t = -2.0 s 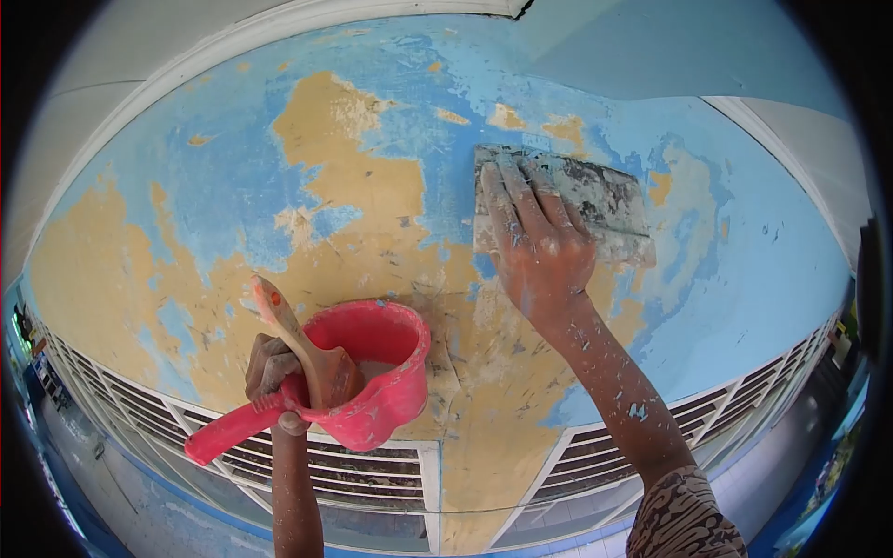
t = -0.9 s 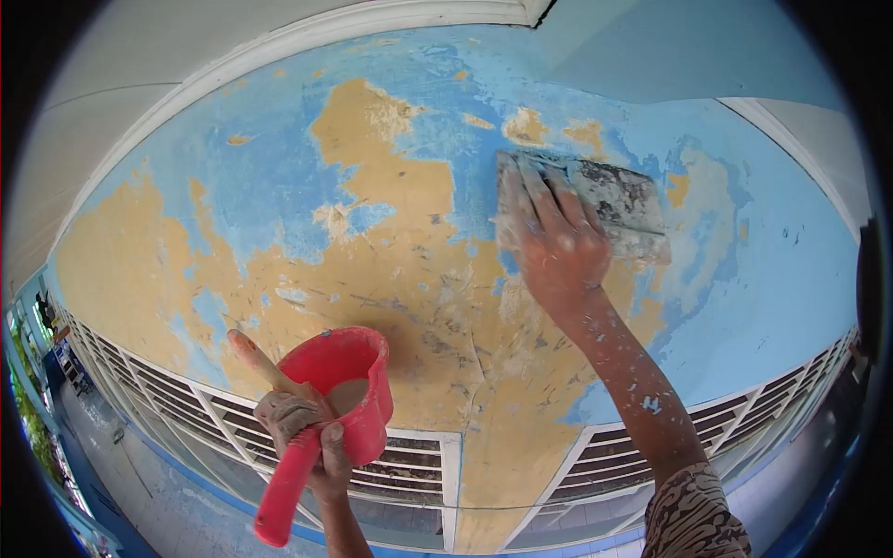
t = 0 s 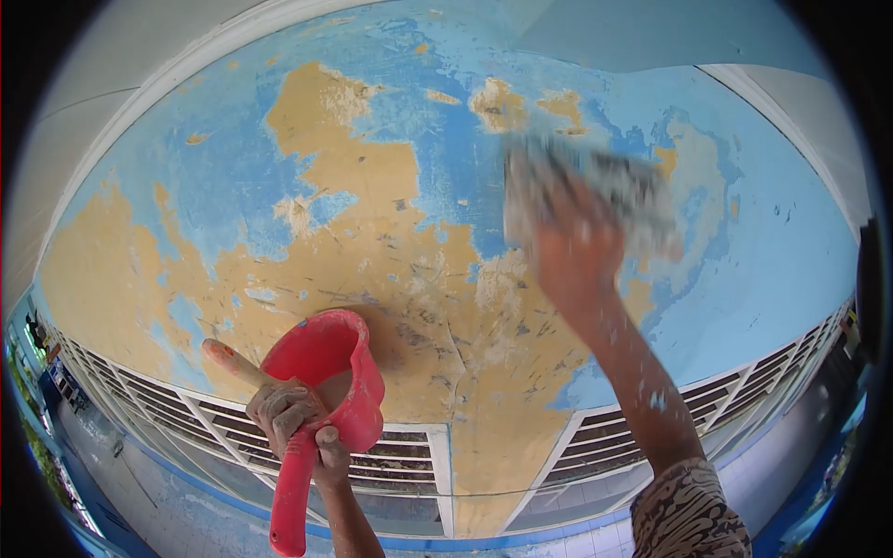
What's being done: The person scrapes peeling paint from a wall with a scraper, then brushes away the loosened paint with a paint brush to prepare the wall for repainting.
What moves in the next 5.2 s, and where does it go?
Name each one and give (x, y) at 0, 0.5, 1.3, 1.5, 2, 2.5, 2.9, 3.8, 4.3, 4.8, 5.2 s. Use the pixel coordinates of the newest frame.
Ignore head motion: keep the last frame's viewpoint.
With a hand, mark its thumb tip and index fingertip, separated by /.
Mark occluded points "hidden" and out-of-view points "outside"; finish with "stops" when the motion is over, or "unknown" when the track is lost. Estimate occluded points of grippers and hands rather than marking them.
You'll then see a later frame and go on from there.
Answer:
wide metal scraper: (590, 197) (597, 249) (586, 237) (587, 237) (588, 180) (609, 228) (600, 176) (602, 210) (616, 242) (573, 201) (554, 292)
red plastic water dipper: (321, 388) (325, 393) (342, 398) (346, 396) (346, 397) (343, 396) (347, 393) (342, 398) stops
wooden-handled paint brush: (265, 382) (275, 388) (293, 396) (297, 398) stops
left hand: (323, 423)/(306, 416) (331, 436)/(310, 427) (349, 448)/(323, 436) (353, 454)/(327, 439) (352, 456)/(329, 439) (360, 456)/(335, 439) (358, 452)/(334, 437) (346, 456)/(324, 437) (362, 456)/(337, 437) stops
right hand: (540, 205)/(524, 161) (542, 258)/(535, 222) (535, 244)/(532, 204) (533, 244)/(529, 201) (530, 199)/(523, 146) (564, 236)/(549, 192) (558, 200)/(539, 154) (555, 210)/(549, 174) (567, 246)/(562, 200) (515, 216)/(505, 172) (497, 308)/(496, 275)

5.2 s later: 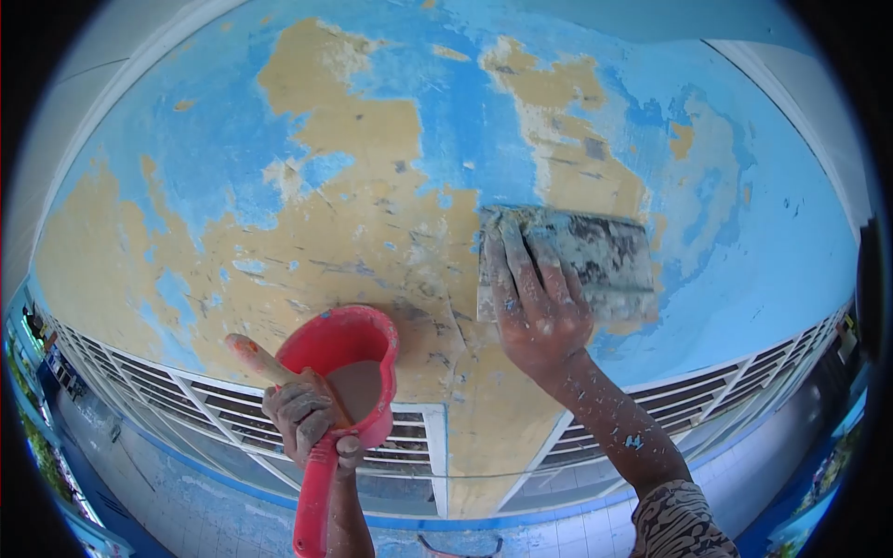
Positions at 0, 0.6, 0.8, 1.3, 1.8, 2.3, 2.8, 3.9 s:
wide metal scraper: (567, 266) (568, 263) (528, 172) (535, 225) (513, 230) (496, 158) (515, 244) (543, 255)
red plastic water dipper: (338, 381) (338, 386) (334, 387) (269, 429) (283, 423) (341, 412) (336, 441) (343, 444)
wooden-handled paint brush: (290, 379) (291, 384) (288, 388) (226, 438) (238, 421) (284, 404) (287, 433) (294, 438)
left hand: (362, 444)/(334, 422) (356, 444)/(328, 423) (343, 446)/(323, 427) (275, 506)/(258, 478) (286, 507)/(266, 464) (345, 502)/(317, 451) (356, 530)/(322, 476) (346, 524)/(320, 481)
right hand: (504, 281)/(504, 246) (505, 284)/(499, 256) (461, 215)/(448, 170) (473, 244)/(451, 217) (439, 248)/(424, 203) (430, 211)/(410, 175) (435, 264)/(429, 239) (491, 285)/(480, 246)

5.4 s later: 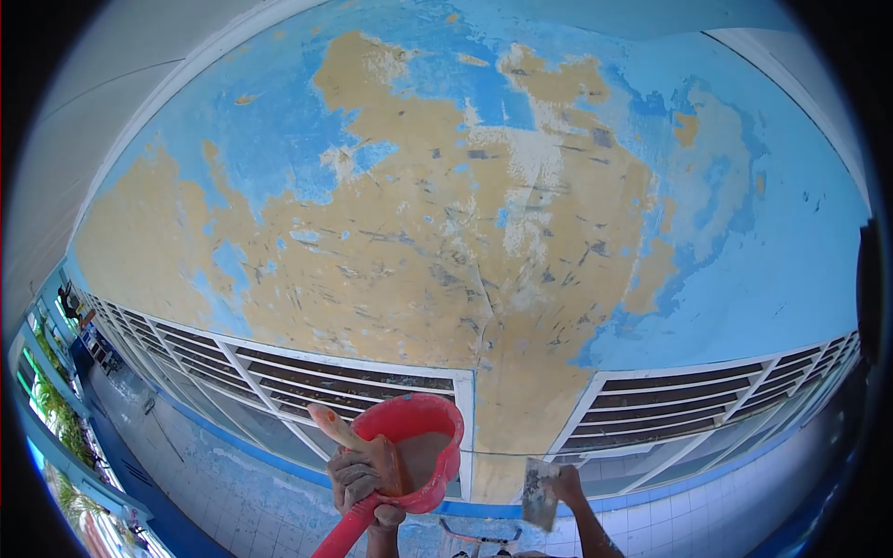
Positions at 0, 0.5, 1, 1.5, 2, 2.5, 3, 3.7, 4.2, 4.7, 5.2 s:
wide metal scraper: (541, 492) (551, 489) (590, 458) (589, 424) (566, 435) (585, 431) (544, 437) hidden hidden (454, 552) (453, 534)
red plastic water dipper: (403, 455) (469, 458) (509, 456) (535, 465) (543, 478) (564, 478) (553, 481) (588, 502) (573, 512) (570, 504) (573, 470)
wooden-handled paint brush: (363, 448) (433, 441) (471, 443) (496, 457) (527, 468) (587, 469) (568, 466) (614, 485) (601, 499) (600, 491) (598, 473)
left hand: (393, 510)/(380, 483) (464, 504)/(445, 480) (512, 510)/(485, 481) (532, 532)/(513, 493) (551, 530)/(539, 506) (536, 530)/(516, 465) (529, 453)/(541, 446) (470, 539)/(468, 537) (488, 547)/(489, 538) (459, 542)/(461, 529) (449, 528)/(461, 520)
right hand: (539, 485)/(547, 477) (560, 478)/(562, 468) (600, 444)/(602, 439) (608, 408)/(606, 410) (558, 456)/(561, 444) (585, 454)/(586, 443) (561, 452)/(556, 443) (604, 483)/(603, 485) (582, 499)/(580, 502) (607, 488)/(602, 486) (613, 462)/(610, 469)

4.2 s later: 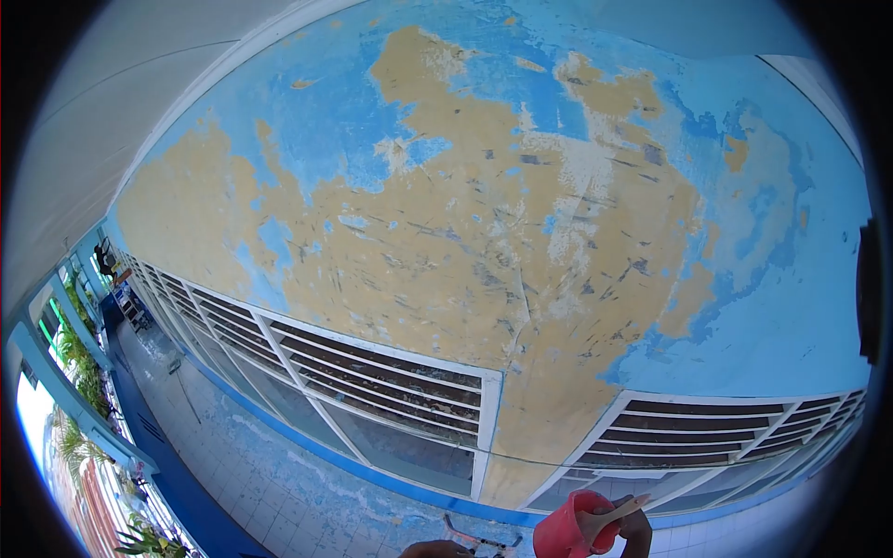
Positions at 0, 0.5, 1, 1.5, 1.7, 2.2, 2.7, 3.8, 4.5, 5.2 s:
wide metal scraper: hidden (452, 548) (455, 531) (462, 556) (466, 553) (453, 490) (415, 434) (583, 161) (566, 167) (532, 128)
red plastic water dipper: (575, 527) (574, 519) (583, 485) (570, 499) (562, 500) (558, 510) (563, 506) (552, 485) (543, 483) (620, 416)
wooden-handled paint brush: (604, 519) (605, 511) (607, 492) (587, 506) (576, 508) (568, 517) (575, 514) (567, 489) (562, 483) (644, 389)
left hand: (485, 549)/(488, 540) (458, 540)/(463, 527) (452, 524)/(465, 518) (443, 555)/(462, 544) outside/(461, 557) (441, 496)/(451, 489) (447, 463)/(446, 438) (543, 176)/(590, 124) (532, 166)/(568, 123) (487, 138)/(536, 100)
right hand: (586, 516)/(583, 518) (612, 509)/(608, 506) (623, 483)/(619, 490) (600, 503)/(598, 508) (591, 507)/(588, 512) (586, 516)/(582, 522) (589, 510)/(583, 520) (572, 485)/(584, 485) (567, 457)/(571, 453) (613, 372)/(617, 362)

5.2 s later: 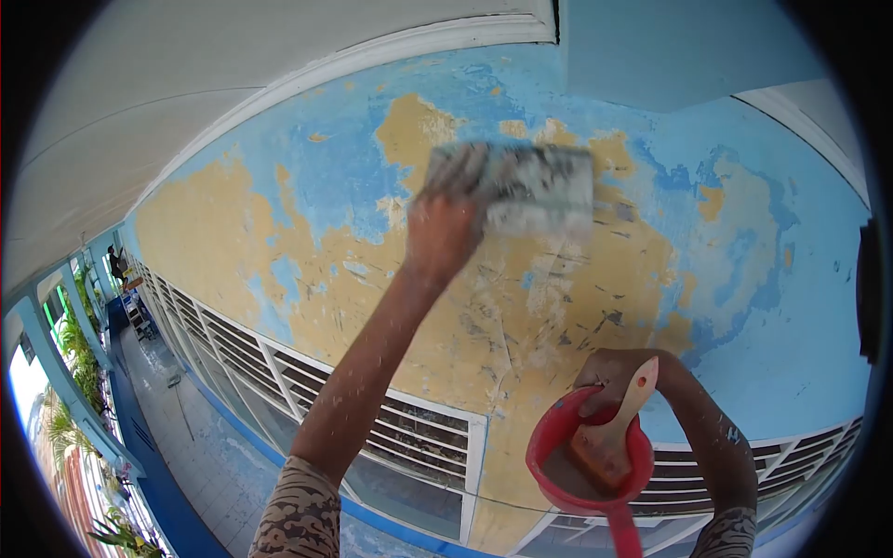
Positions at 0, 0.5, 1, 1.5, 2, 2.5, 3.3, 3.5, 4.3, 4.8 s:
wide metal scraper: (511, 188) (495, 153) (518, 191) (521, 182) (507, 210) (533, 183) (559, 141) (556, 205) (529, 164) (529, 167)
red plastic water dipper: (590, 455) (593, 404) (604, 392) (602, 391) (599, 389) (597, 390) stops
wooden-handled paint brush: (615, 430) (607, 370) (622, 359) (620, 360) (617, 358) stops
left hand: (472, 197)/(515, 163) (461, 171)/(493, 127) (471, 200)/(500, 153) (480, 196)/(488, 149) (480, 215)/(492, 170) (497, 202)/(505, 148) (514, 147)/(505, 105) (515, 205)/(511, 162) (479, 180)/(481, 142) (475, 174)/(486, 133)
right hand: (584, 413)/(590, 404) (570, 362)/(566, 357) (585, 351)/(580, 345) (584, 350)/(578, 345) (579, 346)/(575, 342) (578, 348)/(575, 343) stops

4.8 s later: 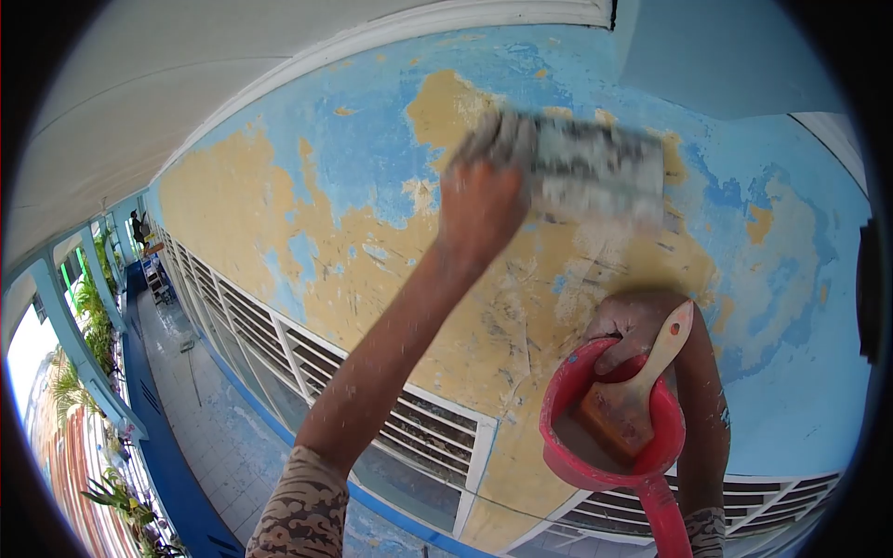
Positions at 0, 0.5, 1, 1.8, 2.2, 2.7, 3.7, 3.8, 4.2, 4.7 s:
wide metal scraper: (572, 166) (536, 127) (533, 180) (556, 176) (563, 191) (577, 154) (625, 254) (619, 269) (621, 268) (625, 148)
red plastic water dipper: (613, 418) (610, 416) (603, 417) (604, 420) (592, 438) (583, 525) (590, 553) (584, 556) outside outside
wooden-handled paint brush: (636, 388) (636, 388) (632, 390) (630, 394) (623, 415) (614, 512) (622, 544) (618, 547) (617, 552) (630, 554)
left hand: (512, 168)/(527, 124) (484, 124)/(493, 74) (480, 148)/(518, 116) (513, 182)/(516, 137) (508, 189)/(516, 144) (512, 174)/(521, 129) (582, 264)/(583, 211) (581, 271)/(582, 219) (585, 271)/(591, 218) (572, 150)/(574, 107)
right hand: (603, 376)/(603, 367) (601, 372)/(596, 366) (598, 374)/(596, 364) (597, 371)/(596, 363) (589, 398)/(588, 391) (592, 500)/(587, 500) (618, 527)/(619, 524) (615, 529)/(615, 529) (623, 529)/(619, 537) (627, 533)/(627, 525)

